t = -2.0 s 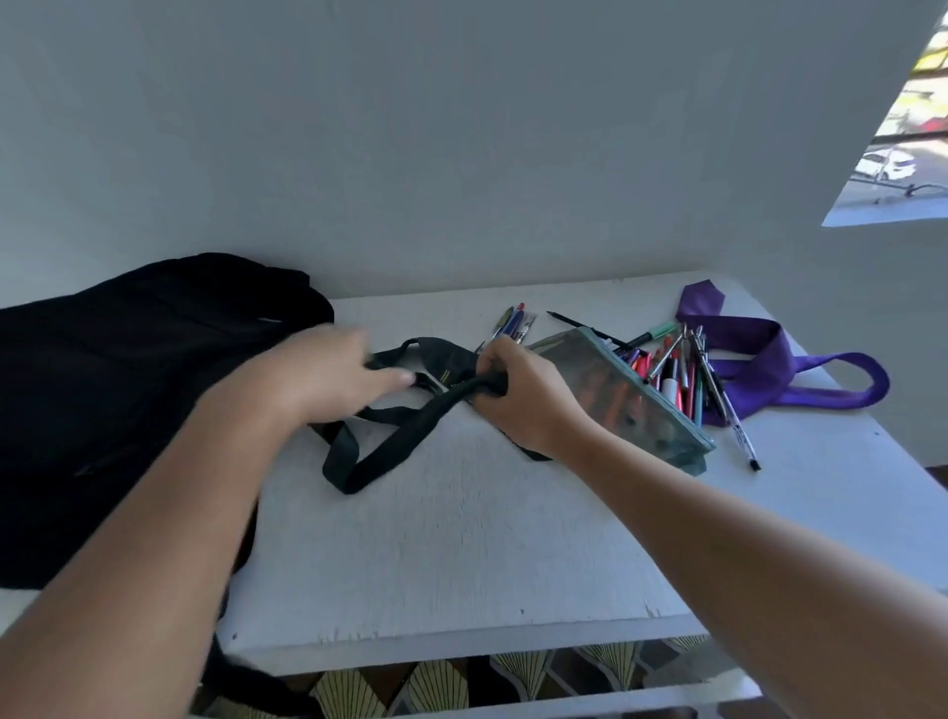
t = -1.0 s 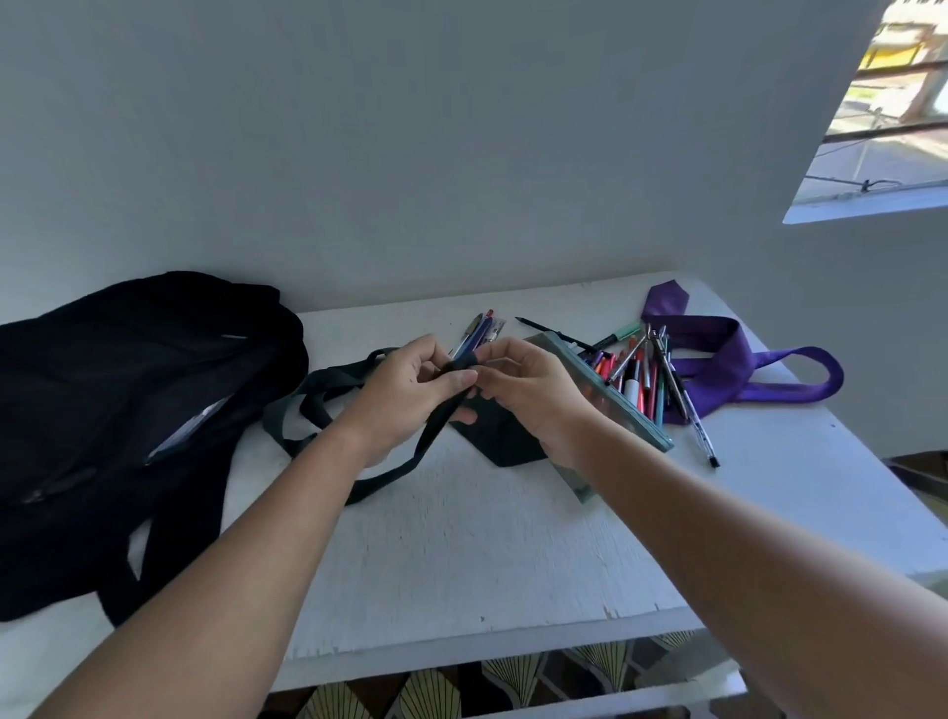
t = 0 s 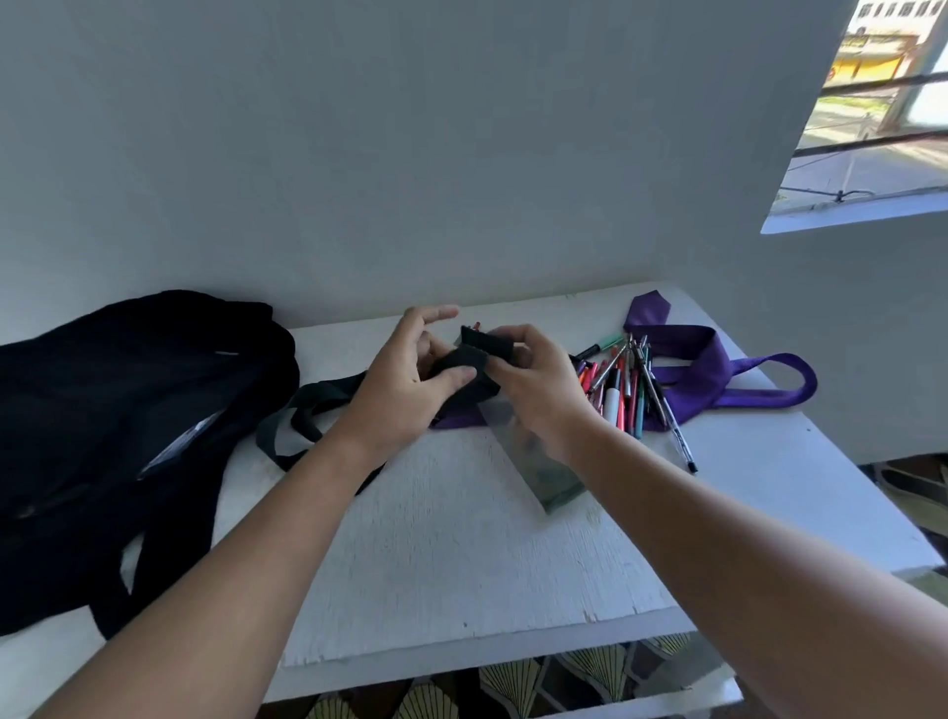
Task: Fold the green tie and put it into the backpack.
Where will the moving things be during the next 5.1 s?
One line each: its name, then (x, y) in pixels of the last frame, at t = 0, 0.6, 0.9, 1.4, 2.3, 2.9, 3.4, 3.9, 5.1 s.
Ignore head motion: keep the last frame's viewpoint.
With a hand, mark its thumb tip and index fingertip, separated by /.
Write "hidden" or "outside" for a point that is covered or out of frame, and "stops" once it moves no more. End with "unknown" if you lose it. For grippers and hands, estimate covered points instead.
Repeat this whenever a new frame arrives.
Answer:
dark green tie: (467, 371) (457, 376) (461, 370) (448, 363) (385, 364) (380, 368) (382, 338) (415, 313) (395, 312)
left hand: (470, 366)/(463, 325) (476, 338)/(447, 317) (476, 319)/(457, 336) (471, 330)/(477, 338) (320, 240)/(334, 246) (354, 288)/(371, 277) (250, 331)/(240, 318) (370, 385)/(358, 323) (403, 360)/(368, 299)
right hand: (486, 359)/(486, 343) (481, 341)/(458, 342) (488, 337)/(489, 328) (468, 337)/(452, 329) (397, 346)/(380, 357) (396, 366)/(382, 370) (410, 344)/(418, 353) (423, 298)/(415, 289) (424, 299)/(389, 267)

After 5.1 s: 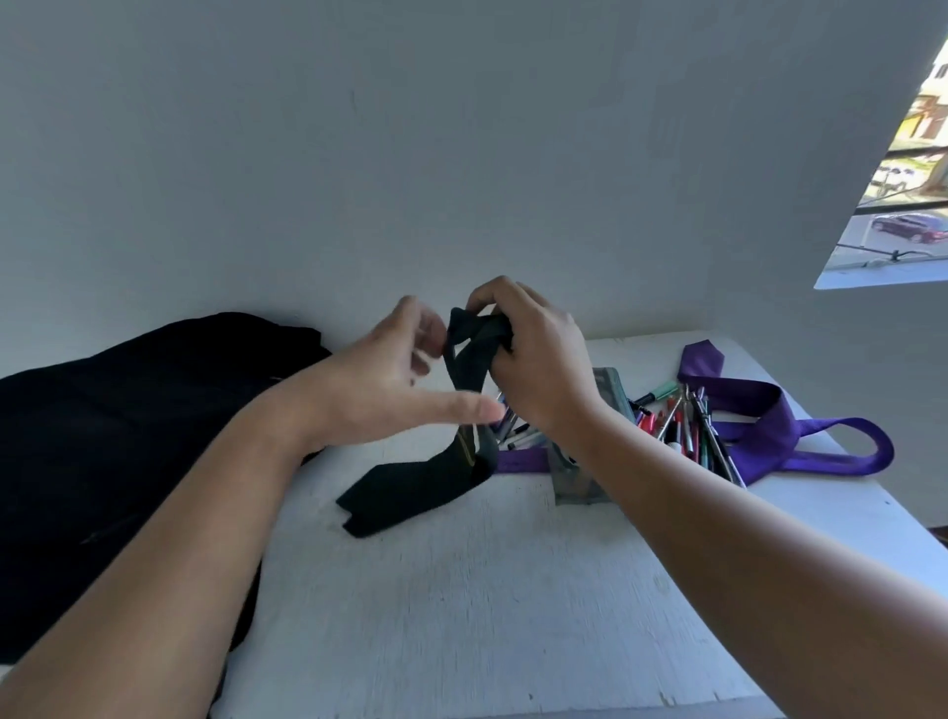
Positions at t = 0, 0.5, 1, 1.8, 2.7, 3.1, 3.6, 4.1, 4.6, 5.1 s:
dark green tie: (474, 356) (476, 324) (483, 330) (521, 378) (536, 319) (522, 349) (498, 391) (465, 417) (485, 402) (489, 325)
left hand: (505, 415)/(457, 344) (463, 340)/(460, 328) (456, 347)/(452, 316) (508, 315)/(496, 271) (516, 282)/(538, 246) (480, 283)/(495, 278) (470, 278)/(467, 265) (498, 300)/(489, 263) (511, 305)/(511, 266) (485, 330)/(484, 348)
right hand: (504, 344)/(472, 311) (517, 329)/(504, 300) (514, 337)/(491, 319) (504, 385)/(504, 389) (545, 293)/(529, 306) (515, 304)/(509, 336) (490, 308)/(469, 347) (517, 309)/(515, 260) (528, 294)/(516, 271) (526, 323)/(525, 257)

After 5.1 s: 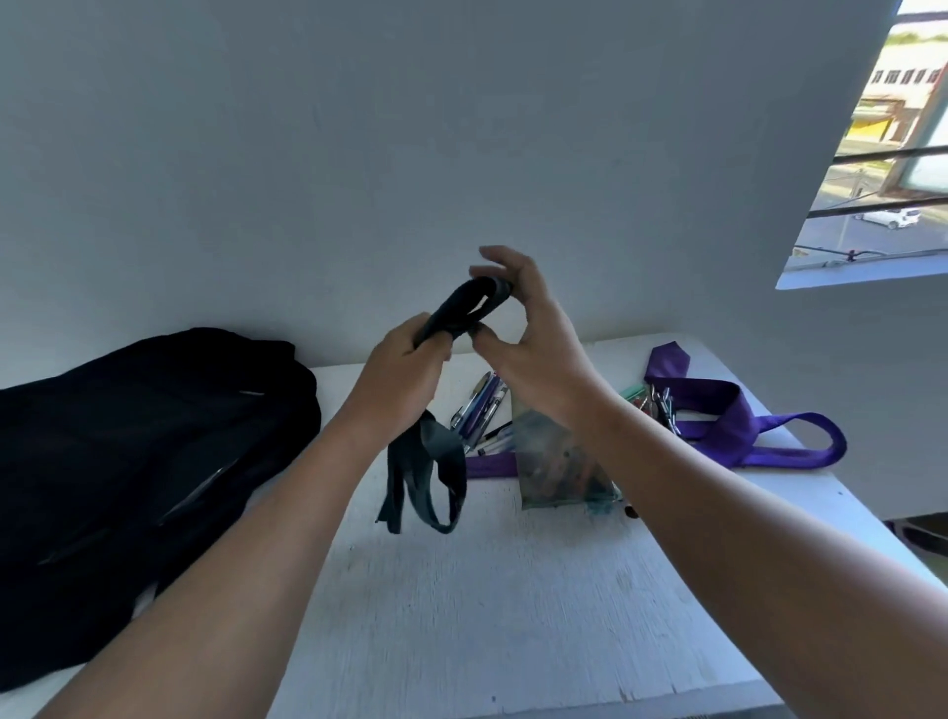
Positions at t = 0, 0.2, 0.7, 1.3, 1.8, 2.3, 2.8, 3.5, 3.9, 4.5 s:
dark green tie: (444, 334) (453, 341) (459, 340) (439, 373) (416, 385) (414, 420) (316, 457) (165, 463) (121, 432) (60, 448)
black backpack: (141, 477) (141, 477) (141, 477) (141, 477) (141, 477) (141, 477) (68, 540) outside outside (43, 468)
left hand: (442, 338)/(441, 356) (453, 354)/(439, 361) (495, 365)/(468, 373) (416, 308)/(440, 301) (404, 326)/(420, 299) (416, 350)/(428, 339) (162, 454)/(154, 422) (82, 403)/(80, 422) (63, 397)/(67, 413) (19, 384)/(26, 385)
right hand: (481, 330)/(476, 267) (476, 330)/(477, 314) (514, 275)/(543, 296) (474, 397)/(475, 384) (462, 383)/(449, 375) (400, 428)/(390, 426) (308, 451)/(307, 435) (165, 453)/(154, 457) (136, 399)/(133, 402) (79, 409)/(108, 397)

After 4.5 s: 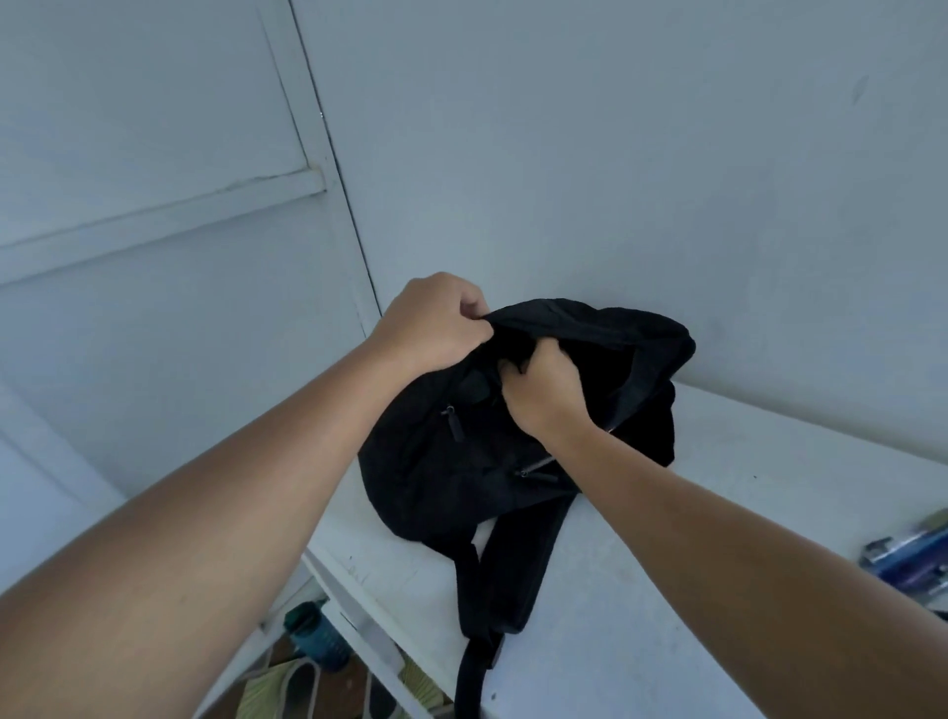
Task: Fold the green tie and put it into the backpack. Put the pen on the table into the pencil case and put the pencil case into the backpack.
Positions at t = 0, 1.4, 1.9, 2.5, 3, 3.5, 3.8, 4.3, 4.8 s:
black backpack: (504, 422) (528, 418) stops
mesh pencil case with teal trim: outside outside outside (759, 533) (712, 537) (719, 540) stops
bunch of blue and silver pens: (911, 553) (911, 553) (911, 553) (911, 553) (911, 553) (911, 553) (895, 561) (893, 571) (880, 578)
left hand: (487, 328)/(490, 331) outside outside (817, 535)/(752, 471) (784, 557)/(749, 523) (765, 532)/(730, 541) (762, 539)/(741, 543) stops
right hand: (505, 357)/(521, 352) outside outside (820, 584)/(852, 540) (822, 598)/(818, 589) outside/(881, 516) (937, 584)/(862, 534) (940, 584)/(880, 565) (915, 597)/(856, 558)

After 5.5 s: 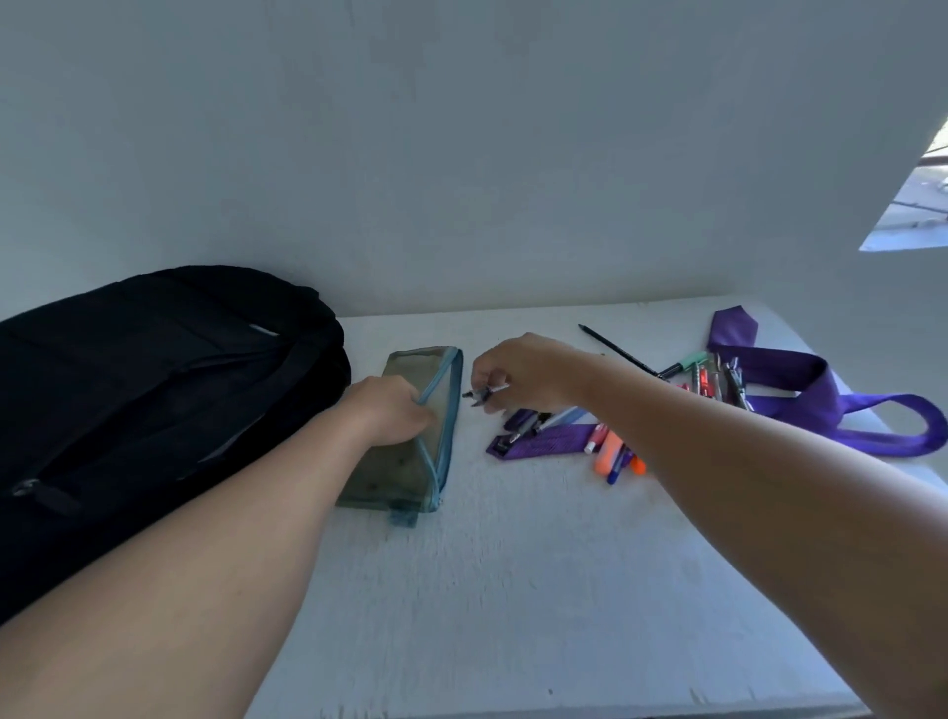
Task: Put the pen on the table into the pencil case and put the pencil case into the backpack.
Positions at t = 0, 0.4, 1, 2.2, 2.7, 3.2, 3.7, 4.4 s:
mesh pencil case with teal trim: (406, 433) (424, 419) (433, 419) (423, 418) (435, 422) (433, 421) (433, 421) (475, 407)
bunch of blue and silver pens: (486, 393) (498, 287) (485, 351) (437, 404) (454, 427) (449, 429) (451, 427) (494, 414)
clear plastic ruler: hidden hidden (553, 363) (553, 363) (520, 402) (519, 403) (522, 318) hidden
left hand: (423, 409)/(404, 424) (436, 386)/(423, 406) (452, 362)/(436, 389) (429, 354)/(423, 382) (439, 358)/(411, 367) (435, 364)/(407, 371) (445, 362)/(422, 385) (491, 342)/(478, 360)
right hand: (486, 405)/(482, 396) (498, 252)/(506, 250) (478, 345)/(480, 344) (444, 393)/(439, 383) (540, 389)/(519, 397) (532, 403)/(513, 398) (523, 283)/(538, 296) (561, 333)/(559, 340)

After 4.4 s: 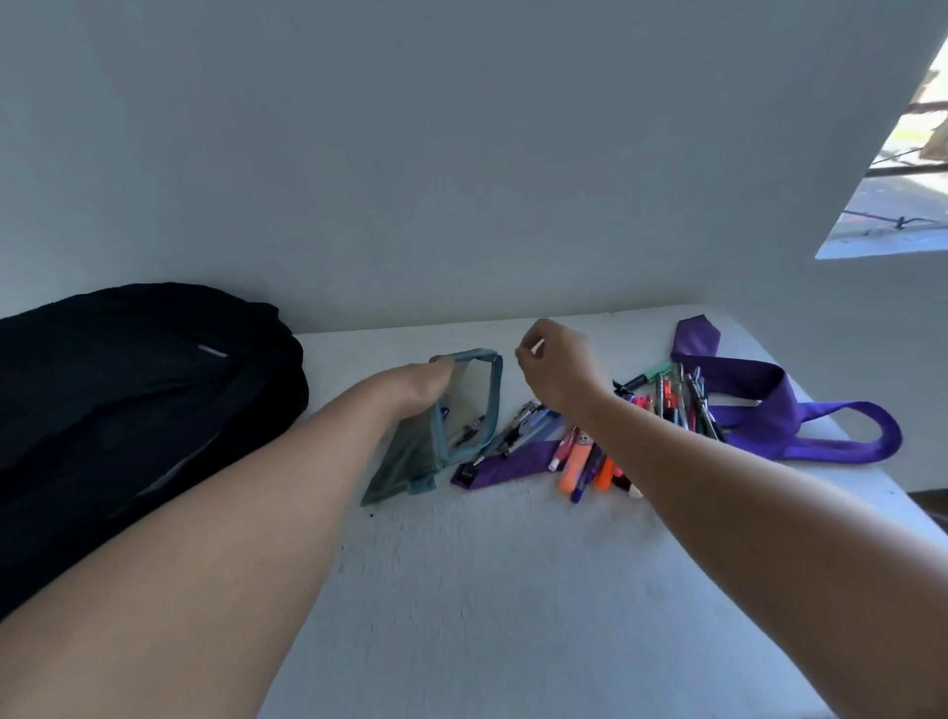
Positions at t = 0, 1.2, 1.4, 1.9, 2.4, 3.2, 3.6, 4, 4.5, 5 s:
mesh pencil case with teal trim: (437, 426) (433, 425) (434, 427) (432, 428) (411, 440) (426, 435) (426, 435) (426, 434) (423, 434) (413, 437)
bunch of black pens: (511, 430) (525, 438) (534, 452) (516, 333) (337, 402) (372, 443) (411, 420) (447, 424) (467, 422) hidden
thin black pen: (554, 393) (554, 393) (554, 393) (554, 393) (554, 393) (524, 428) (509, 431) (504, 425) (491, 337) (465, 389)
left hand: (451, 359)/(440, 377) (437, 361)/(408, 374) (438, 364)/(408, 373) (438, 366)/(416, 381) (415, 366)/(407, 393) (439, 379)/(415, 375) (439, 378)/(412, 376) (443, 380)/(410, 377) (445, 378)/(411, 382) (411, 363)/(386, 386)
right hand: (524, 348)/(522, 354) (503, 430)/(488, 429) (506, 440)/(494, 429) (513, 323)/(512, 316) (428, 415)/(427, 428) (561, 411)/(525, 409) (554, 416)/(521, 403) (545, 419)/(514, 403) (518, 348)/(501, 335) (426, 400)/(435, 414)

